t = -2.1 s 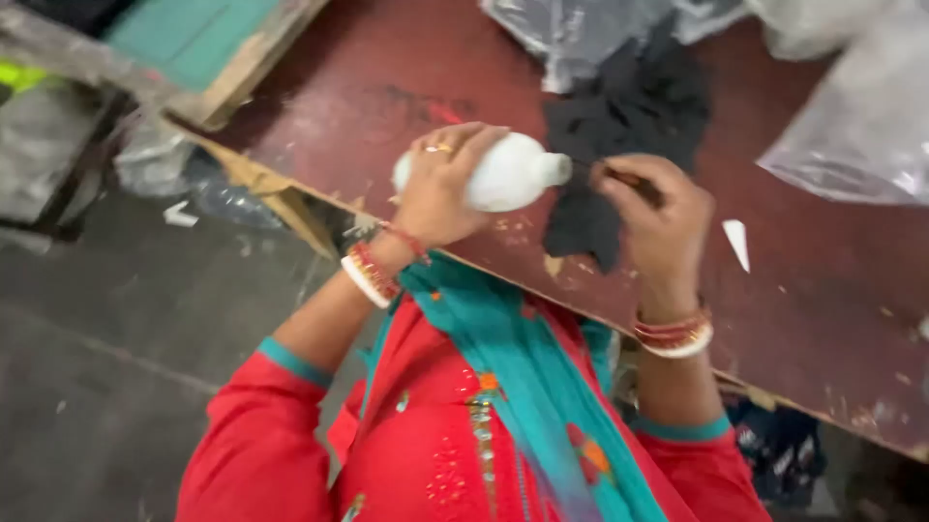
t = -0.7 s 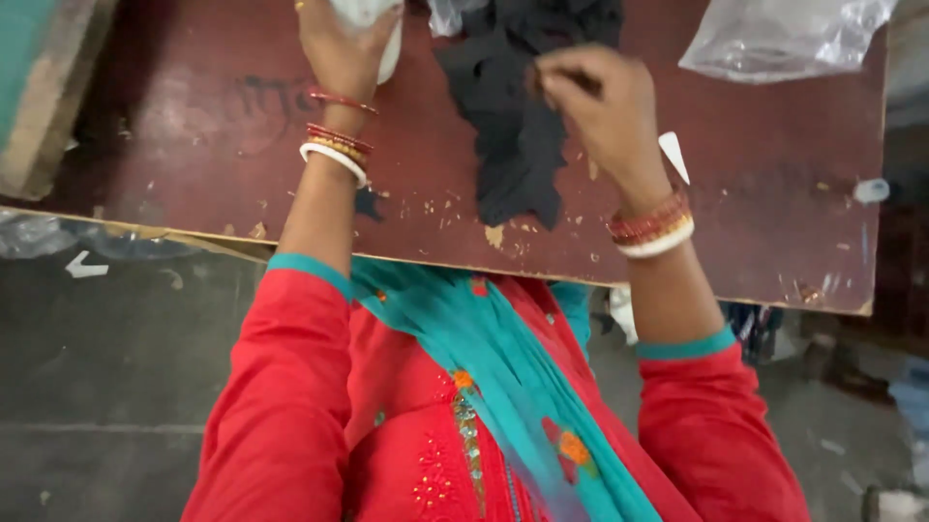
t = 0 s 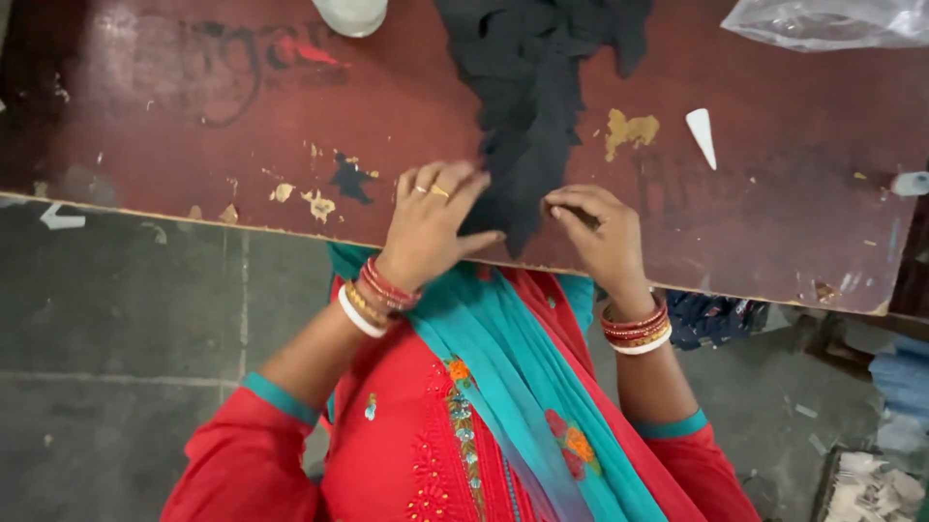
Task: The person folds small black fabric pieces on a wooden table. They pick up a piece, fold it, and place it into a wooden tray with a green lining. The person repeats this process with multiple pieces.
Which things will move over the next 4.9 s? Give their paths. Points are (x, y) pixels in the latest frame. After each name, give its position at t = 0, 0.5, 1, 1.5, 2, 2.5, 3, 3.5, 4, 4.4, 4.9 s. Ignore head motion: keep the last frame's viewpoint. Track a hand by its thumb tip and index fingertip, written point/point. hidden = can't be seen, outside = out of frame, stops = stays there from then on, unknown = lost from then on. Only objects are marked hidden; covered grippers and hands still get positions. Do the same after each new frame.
thin dark hand tool: (572, 212) (560, 210) (547, 209) (528, 234) (557, 227) (586, 221) (570, 205) (553, 188) (571, 204) (585, 216) (595, 219)
black fabric piece: (508, 218) (480, 215) (350, 158) (350, 158) (350, 158) hidden hidden hidden hidden hidden hidden
black fabric piece: hidden hidden (495, 201) (501, 210) (386, 138) hidden hidden hidden hidden hidden hidden
black fabric piece: hidden hidden hidden hidden (497, 190) (409, 154) (366, 158) hidden hidden hidden hidden
black fabric piece: hidden hidden hidden hidden hidden (512, 190) (515, 177) (385, 134) (385, 134) hidden hidden
black fabric piece: hidden hidden hidden hidden hidden hidden hidden hidden (497, 192) (480, 189) (370, 152)
left hand: (495, 236)/(485, 176) (475, 232)/(473, 203) (463, 225)/(444, 175) (480, 226)/(470, 192) (490, 217)/(483, 184) (430, 199)/(396, 160) (503, 198)/(498, 178) (482, 184)/(470, 144) (496, 212)/(496, 182) (469, 207)/(459, 175) (495, 203)/(485, 183)
right hand: (557, 210)/(552, 200) (500, 217)/(489, 198) (540, 208)/(537, 195) (531, 239)/(525, 227) (510, 187)/(506, 174) (572, 218)/(570, 205) (529, 213)/(524, 199) (543, 188)/(542, 174) (513, 181)/(509, 171) (568, 218)/(566, 206) (505, 168)/(502, 159)

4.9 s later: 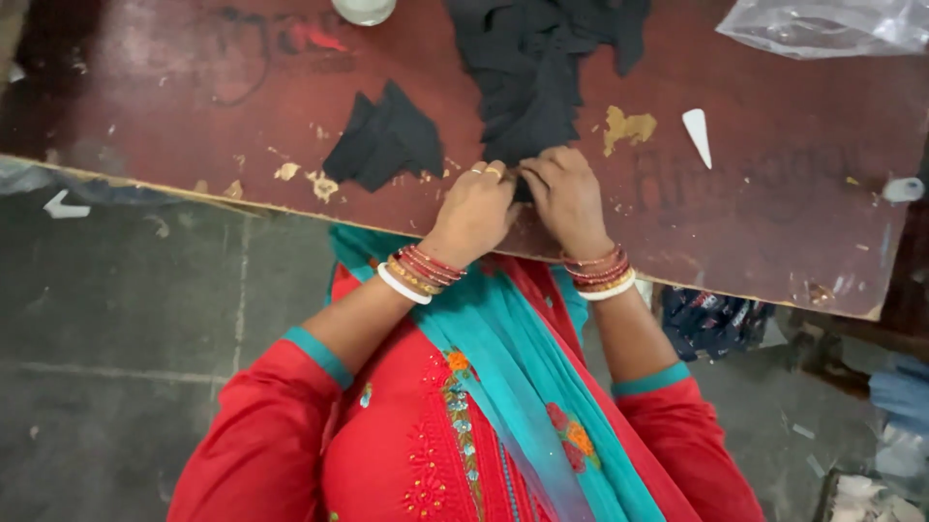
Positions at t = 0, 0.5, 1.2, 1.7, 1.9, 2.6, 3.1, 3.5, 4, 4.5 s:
thin dark hand tool: (616, 230) (625, 233) hidden hidden hidden (595, 200) (590, 205) (585, 209) hidden hidden
black fabric piece: (523, 183) (436, 147) hidden hidden hidden hidden hidden hidden hidden hidden
black fabric piece: hidden hidden hidden hidden hidden (544, 194) (519, 190) (435, 152) (418, 146) hidden
black fabric piece: hidden hidden hidden hidden hidden hidden hidden (528, 191) (525, 181) (521, 161)
left hand: (516, 208)/(508, 188) (466, 175)/(437, 126) (514, 201)/(512, 194) (514, 234)/(506, 211) (454, 216)/(427, 168) (515, 213)/(510, 201) (507, 214)/(498, 187) (471, 201)/(448, 149) (515, 207)/(503, 190) (500, 173)/(503, 138)
right hand: (530, 174)/(528, 166) (612, 225)/(615, 213) (548, 190)/(550, 185) unknown

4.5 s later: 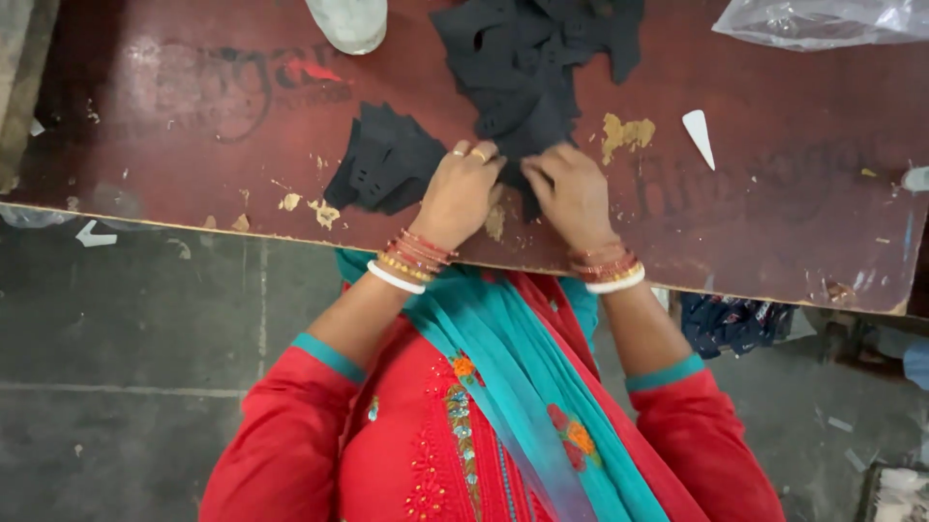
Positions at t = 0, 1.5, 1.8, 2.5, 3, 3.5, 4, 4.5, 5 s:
thin dark hand tool: hidden hidden hidden (620, 223) (629, 237) (628, 236) (636, 234) (613, 229) (597, 233)
stack of black fabric pieces: (382, 160) (382, 160) (382, 160) (382, 160) (401, 160) (305, 138) stops
black fabric piece: (518, 180) (416, 164) hidden hidden hidden hidden hidden hidden hidden
black fabric piece: hidden (532, 188) (532, 202) (542, 208) (442, 177) hidden hidden hidden hidden
black fabric piece: hidden hidden hidden hidden hidden hidden (451, 51) (355, 204) (355, 204)
black fabric piece: hidden hidden hidden hidden hidden hidden hidden (496, 193) (480, 204)
left hand: (498, 193)/(499, 159) (508, 214)/(516, 189) (508, 216)/(520, 185) (518, 223)/(522, 201) (449, 205)/(434, 174) (390, 163)/(389, 140) (459, 108)/(496, 89) (471, 187)/(473, 152) (460, 205)/(465, 182)
right hand: (530, 174)/(530, 166) (539, 220)/(535, 209) (532, 168)/(530, 159) (609, 220)/(612, 211) (619, 228)/(623, 221) (619, 229)/(623, 220) (624, 228)/(628, 220) (603, 220)/(607, 210) (485, 194)/(485, 187)

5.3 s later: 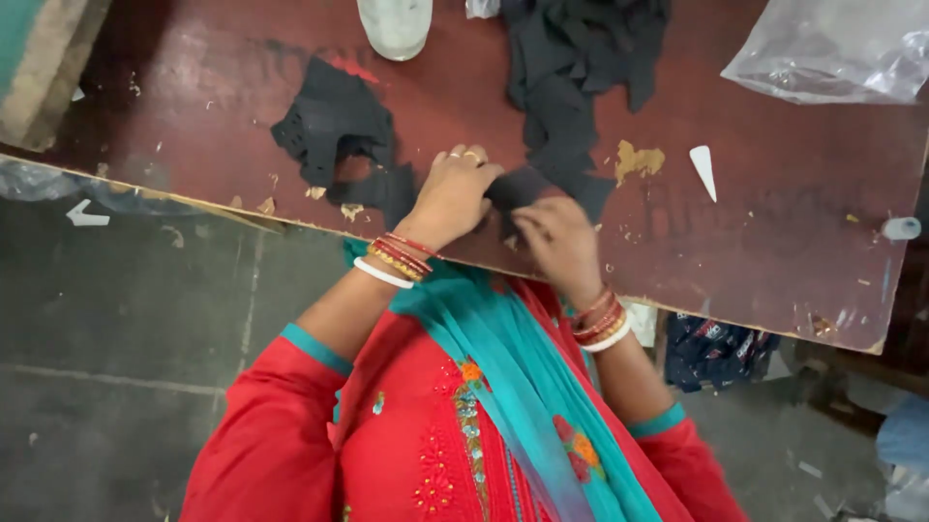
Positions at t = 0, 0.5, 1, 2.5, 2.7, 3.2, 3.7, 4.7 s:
thin dark hand tool: (603, 238) (589, 240) (586, 243) hidden (553, 186) (548, 201) (569, 219) (609, 253)
stack of black fabric pieces: (332, 120) (357, 110) (344, 115) stops
black fabric piece: (377, 190) (377, 190) (393, 201) (362, 154) hidden hidden hidden hidden
black fabric piece: (444, 185) (450, 197) (450, 197) (445, 185) (457, 172) stops
black fabric piece: (514, 191) (519, 201) (519, 201) hidden (526, 206) (511, 200) (504, 203) hidden
left hand: (487, 199)/(498, 174) (367, 115)/(347, 86) (371, 206)/(379, 176) (444, 222)/(427, 208) (469, 217)/(470, 197) (497, 254)/(497, 245) (487, 251)/(490, 242) (443, 196)/(431, 175)
right hand: (518, 225)/(518, 216) (576, 233)/(579, 225) (572, 234)/(575, 226) (468, 203)/(462, 194) (537, 192)/(533, 181) (541, 199)/(537, 190) (535, 236)/(531, 227) (596, 245)/(599, 234)

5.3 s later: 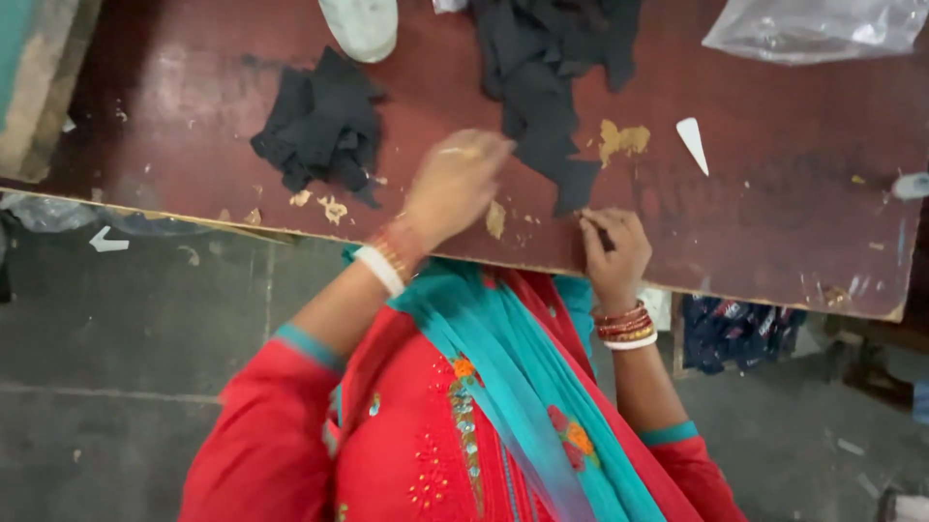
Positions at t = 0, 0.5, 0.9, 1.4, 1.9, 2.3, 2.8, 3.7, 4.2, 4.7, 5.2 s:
thin dark hand tool: (597, 229) (564, 218) (572, 238) (530, 164) (647, 216) (662, 237) (664, 236) (627, 234) (607, 233) (556, 222) (575, 223)
black fabric piece: (570, 180) (550, 208) (553, 207) (534, 210) (558, 215) (524, 196) (386, 112) (386, 112) hidden hidden hidden
black fabric piece: hidden (491, 168) (491, 168) (502, 172) (335, 110) hidden hidden hidden hidden hidden hidden
black fabric piece: hidden hidden hidden hidden hidden hidden (539, 127) (520, 188) (388, 143) (385, 134) hidden
black fabric piece: hidden hidden hidden hidden hidden hidden hidden hidden (490, 197) (494, 178) (493, 180)
black fabric piece: hidden hidden hidden hidden hidden hidden hidden (536, 172) (527, 203) stops
left hand: (490, 186)/(500, 139) (534, 224)/(542, 197) (531, 216)/(535, 186) (492, 185)/(486, 167) (525, 207)/(519, 192) (497, 215)/(486, 197) (516, 113)/(546, 87) (507, 207)/(509, 181) (452, 193)/(422, 167) (463, 200)/(463, 174) (466, 198)/(458, 180)
right hand: (586, 222)/(588, 214) (561, 214)/(560, 207) (561, 237)/(561, 227) (519, 171)/(518, 166) (638, 209)/(642, 200) (650, 225)/(654, 218) (654, 221)/(658, 216) (539, 218)/(538, 210) (592, 225)/(595, 216) (543, 218)/(544, 207) (504, 219)/(502, 208)

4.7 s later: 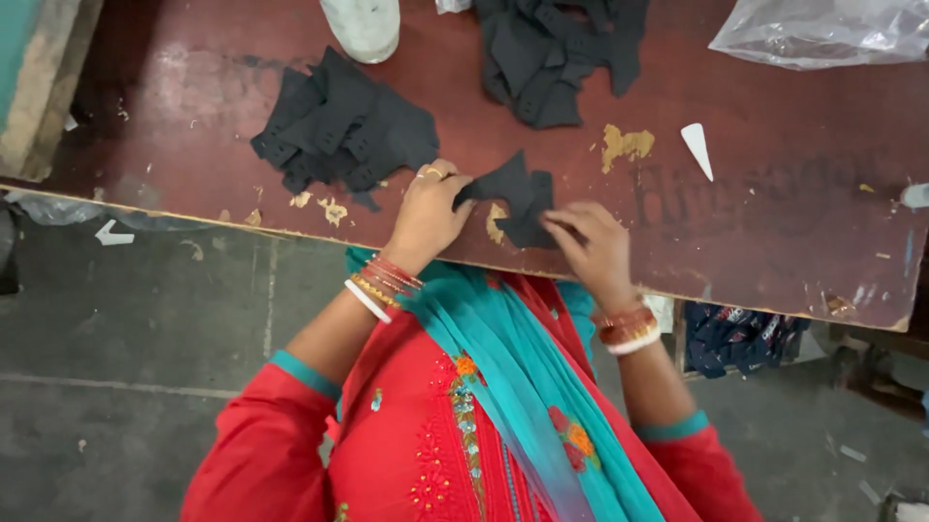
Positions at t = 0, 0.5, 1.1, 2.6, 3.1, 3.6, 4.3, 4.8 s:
thin dark hand tool: (563, 228) (582, 229) (604, 231) (655, 234) (646, 233) (621, 221) (585, 204) (596, 235)
black fabric piece: (501, 183) (500, 185) (416, 174) hidden hidden hidden hidden hidden
black fabric piece: (530, 218) (530, 218) (535, 233) (406, 149) hidden hidden hidden hidden
black fabric piece: hidden hidden hidden (562, 103) (578, 186) (557, 190) (449, 154) hidden
black fabric piece: hidden hidden hidden hidden hidden (500, 160) (557, 180) (538, 187)
left hand: (470, 204)/(470, 178) (472, 203)/(465, 184) (505, 217)/(546, 201) (584, 82)/(589, 59) (550, 201)/(559, 178) (536, 205)/(543, 189) (546, 212)/(546, 183) (512, 205)/(505, 180)
right hand: (550, 223)/(551, 212) (511, 224)/(508, 213) (588, 226)/(592, 215) (649, 225)/(655, 216) (634, 223)/(639, 214) (567, 202)/(566, 193) (575, 200)/(575, 192) (588, 232)/(588, 225)

